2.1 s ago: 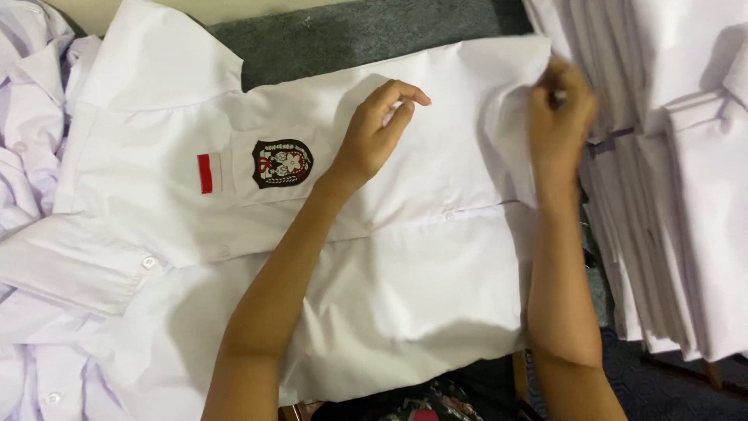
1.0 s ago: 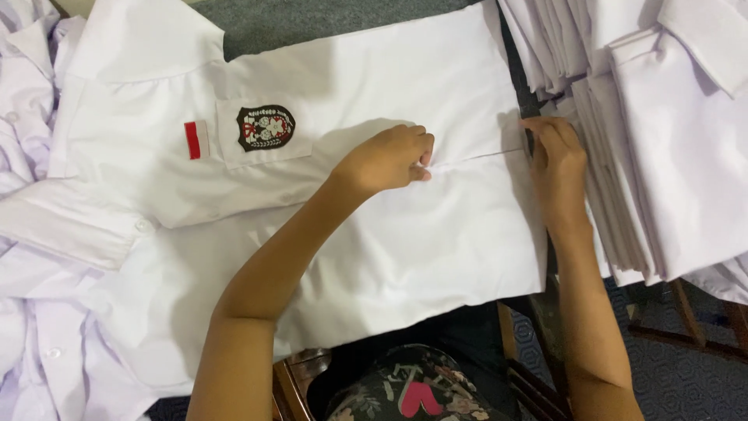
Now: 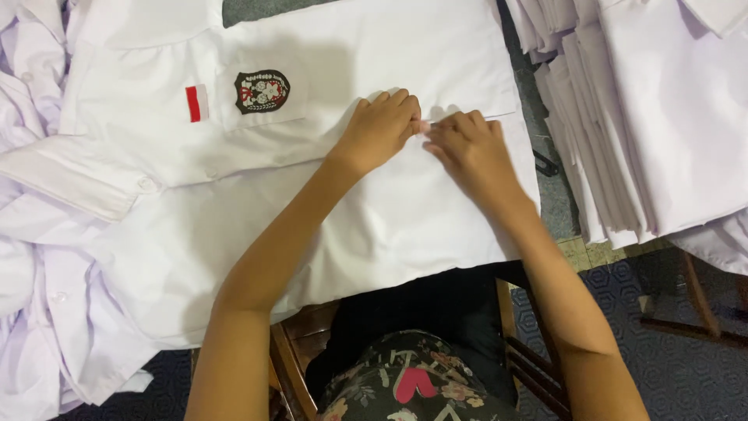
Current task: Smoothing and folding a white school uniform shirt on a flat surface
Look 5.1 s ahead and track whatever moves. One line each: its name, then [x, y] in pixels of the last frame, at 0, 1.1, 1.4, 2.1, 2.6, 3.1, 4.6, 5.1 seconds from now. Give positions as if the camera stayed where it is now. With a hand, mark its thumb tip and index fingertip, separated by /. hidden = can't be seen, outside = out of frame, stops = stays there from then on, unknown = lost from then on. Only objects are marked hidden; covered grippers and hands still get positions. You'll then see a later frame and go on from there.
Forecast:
left hand: [416, 124]/[410, 122] [414, 111]/[411, 123] [412, 114]/[411, 123] [419, 125]/[413, 110] [413, 132]/[413, 111] [411, 130]/[407, 118] [429, 141]/[426, 125] [429, 128]/[421, 126]
right hand: [425, 150]/[429, 139] [418, 129]/[425, 129] [418, 129]/[424, 129] [419, 116]/[436, 103] [425, 121]/[429, 122] [427, 116]/[423, 125] [539, 96]/[539, 97] [457, 162]/[463, 130]

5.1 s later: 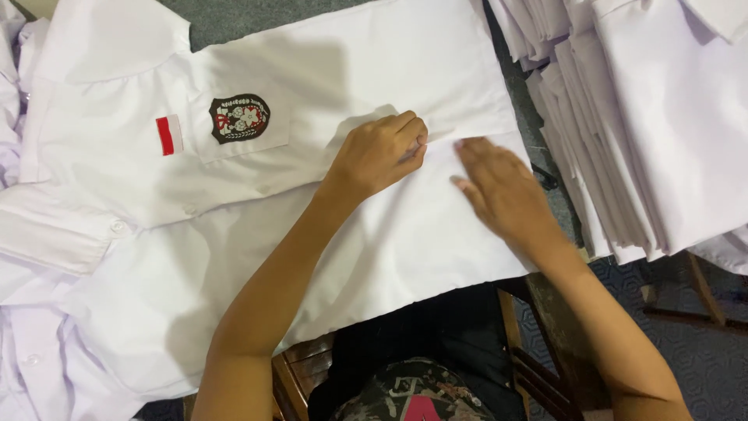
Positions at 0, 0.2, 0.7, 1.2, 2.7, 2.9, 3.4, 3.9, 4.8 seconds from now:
white school uniform shirt with badge: [286, 185] [290, 186] [292, 185] [281, 195] [345, 226] [333, 229] [328, 251] [255, 367] [255, 367]
left hand: [421, 147]/[413, 146] [421, 159]/[425, 146] [450, 185]/[473, 175] [96, 135]/[82, 107] [284, 40]/[270, 5] [215, 230]/[199, 274] [236, 321]/[237, 344] [70, 314]/[77, 308] [161, 114]/[166, 145]
right hand: [453, 181]/[457, 147] [534, 153]/[519, 131] [523, 220]/[533, 198] [529, 159]/[526, 143] [613, 300]/[611, 304] [491, 250]/[501, 238] [452, 128]/[474, 138] [499, 267]/[514, 273] [357, 68]/[354, 63]

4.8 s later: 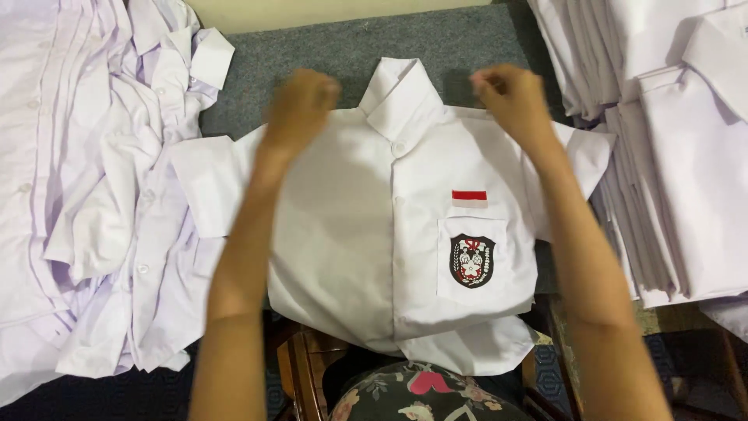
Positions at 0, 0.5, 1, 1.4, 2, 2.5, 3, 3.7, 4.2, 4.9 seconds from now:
white school uniform shirt with badge: [397, 240] [400, 224] [398, 193] [400, 204] [398, 193] [399, 201] [399, 190] [396, 191] [394, 187] [392, 183]
left hand: [328, 86]/[321, 110] [420, 121]/[423, 108] [403, 88]/[413, 53] [411, 89]/[413, 81] [416, 94]/[427, 88] [430, 126]/[412, 126] [412, 83]/[379, 81] [368, 82]/[362, 83] [381, 74]/[388, 92] [398, 84]/[376, 92]
right hand: [475, 83]/[471, 80] [420, 87]/[428, 108] [442, 99]/[430, 91] [449, 110]/[440, 114] [452, 77]/[446, 108] [454, 87]/[438, 99] [450, 72]/[446, 102] [439, 81]/[450, 110] [447, 80]/[453, 107] [418, 96]/[418, 89]

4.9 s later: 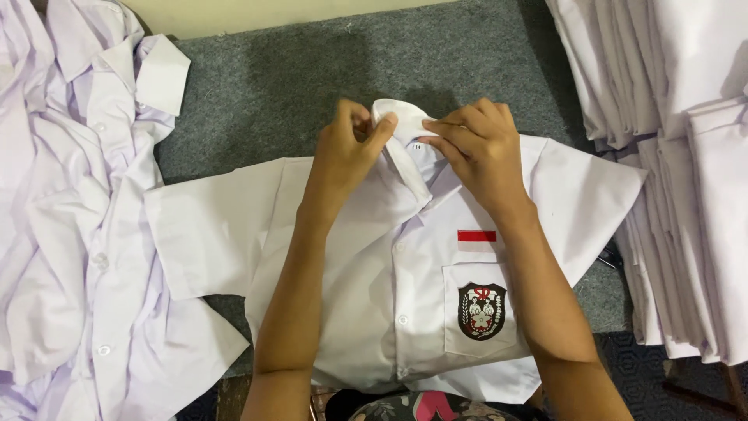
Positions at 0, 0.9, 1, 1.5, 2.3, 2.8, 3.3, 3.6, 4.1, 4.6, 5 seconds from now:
left hand: [397, 119]/[369, 122] [368, 111]/[383, 121] [370, 111]/[385, 119] [366, 116]/[369, 105] [357, 123]/[356, 109] [361, 111]/[352, 95] [361, 127]/[376, 140] [355, 115]/[350, 121] [401, 132]/[367, 95] [372, 121]/[360, 91] [353, 107]/[339, 122]
right hand: [423, 136]/[423, 127] [411, 145]/[433, 139] [384, 162]/[405, 160] [375, 176]/[412, 168] [379, 177]/[410, 187] [389, 174]/[400, 182] [470, 113]/[465, 112] [494, 104]/[487, 116] [418, 146]/[428, 103] [423, 123]/[432, 82] [449, 110]/[467, 121]

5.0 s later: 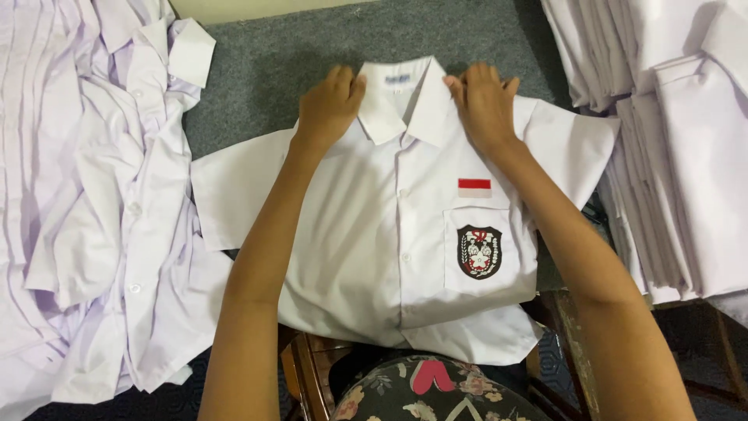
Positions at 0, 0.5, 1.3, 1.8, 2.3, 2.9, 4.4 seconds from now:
white school uniform shirt with badge: [403, 228] [406, 216] [407, 217] [405, 217] [404, 216] [403, 215] [408, 211]
left hand: [361, 77]/[348, 93] [392, 100]/[378, 69] [384, 135]/[379, 99] [372, 116]/[355, 82] [374, 136]/[356, 80] [326, 81]/[327, 74] [366, 76]/[365, 48]
right hand: [447, 78]/[463, 90] [406, 87]/[421, 58] [414, 83]/[417, 60] [460, 71]/[451, 45] [423, 122]/[436, 90] [466, 64]/[460, 66] [418, 92]/[421, 56]

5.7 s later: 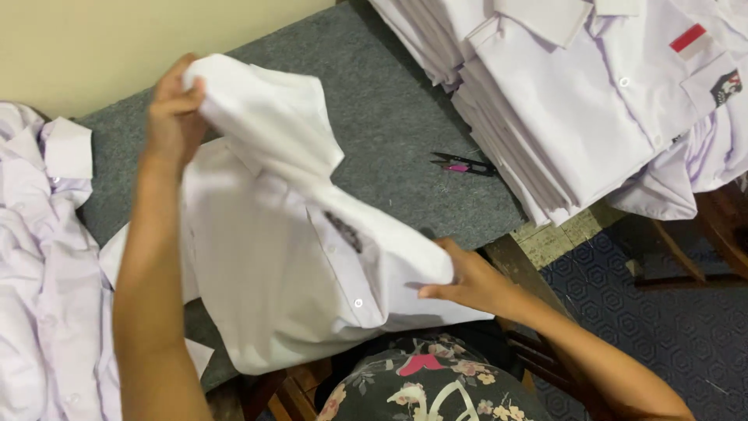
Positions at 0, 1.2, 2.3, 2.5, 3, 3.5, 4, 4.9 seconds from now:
white school uniform shirt with badge: [310, 228] [276, 160] [231, 112] [232, 116] [243, 133] [280, 177] [276, 182] [287, 201]
left hand: [211, 86]/[201, 77] [93, 152]/[96, 140] [119, 201]/[111, 193] [85, 205]/[75, 192] [100, 329]/[108, 309] [153, 409]/[158, 349] [123, 292]/[128, 329] [187, 285]/[187, 259]
right hand: [422, 297]/[427, 250] [368, 134]/[364, 111] [400, 81]/[388, 70] [408, 79]/[393, 56] [441, 120]/[428, 119] [499, 209]/[473, 186] [475, 187]/[488, 171] [327, 297]/[315, 276]

